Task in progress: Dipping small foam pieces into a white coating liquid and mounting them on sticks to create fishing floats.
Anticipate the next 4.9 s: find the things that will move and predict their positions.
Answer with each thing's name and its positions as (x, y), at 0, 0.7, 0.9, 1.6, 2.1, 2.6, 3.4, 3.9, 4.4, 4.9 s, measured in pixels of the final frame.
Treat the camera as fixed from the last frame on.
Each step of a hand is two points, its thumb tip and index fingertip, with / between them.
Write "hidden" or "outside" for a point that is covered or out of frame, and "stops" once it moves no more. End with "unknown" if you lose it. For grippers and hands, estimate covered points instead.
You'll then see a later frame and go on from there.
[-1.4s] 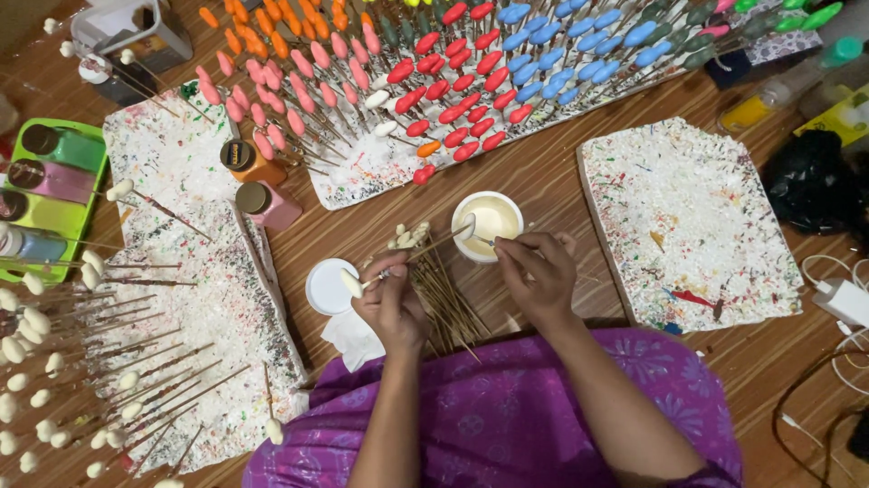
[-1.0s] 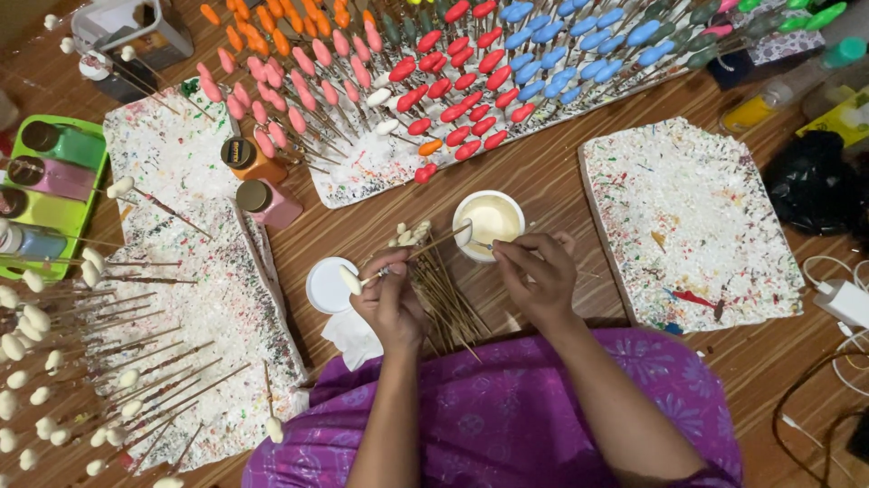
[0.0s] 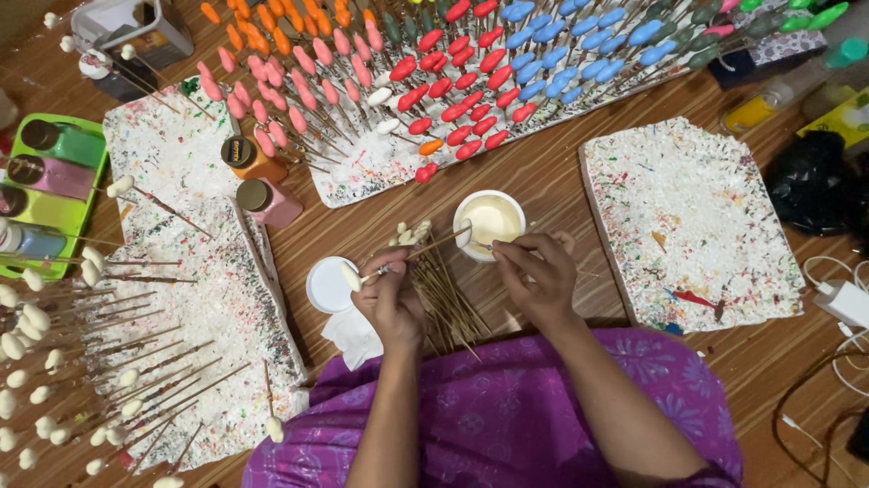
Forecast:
stick with cream foam float: (352, 278) (334, 286) (335, 288) (341, 301) (426, 236) (497, 331) (473, 294) (486, 286) (513, 271) (486, 270)
stick with cream foam float: (463, 233) (466, 230) (465, 230) (472, 220) (534, 189) (541, 203) (440, 153) (418, 153) (324, 193) (315, 196)
left hand: (399, 264)/(401, 256) (374, 267)/(375, 255) (376, 265)/(376, 255) (387, 271)/(387, 264) (416, 266)/(434, 236) (499, 310)/(504, 293) (466, 261)/(459, 250) (464, 256)/(459, 251) (392, 246)/(382, 243) (374, 197)/(375, 192)
right hand: (499, 252)/(494, 244) (501, 249)/(495, 242) (500, 249)/(496, 241) (504, 244)/(500, 237) (524, 235)/(533, 225) (525, 247)/(531, 236) (488, 273)/(491, 262) (478, 281)/(481, 273) (495, 265)/(501, 259) (479, 273)/(485, 259)

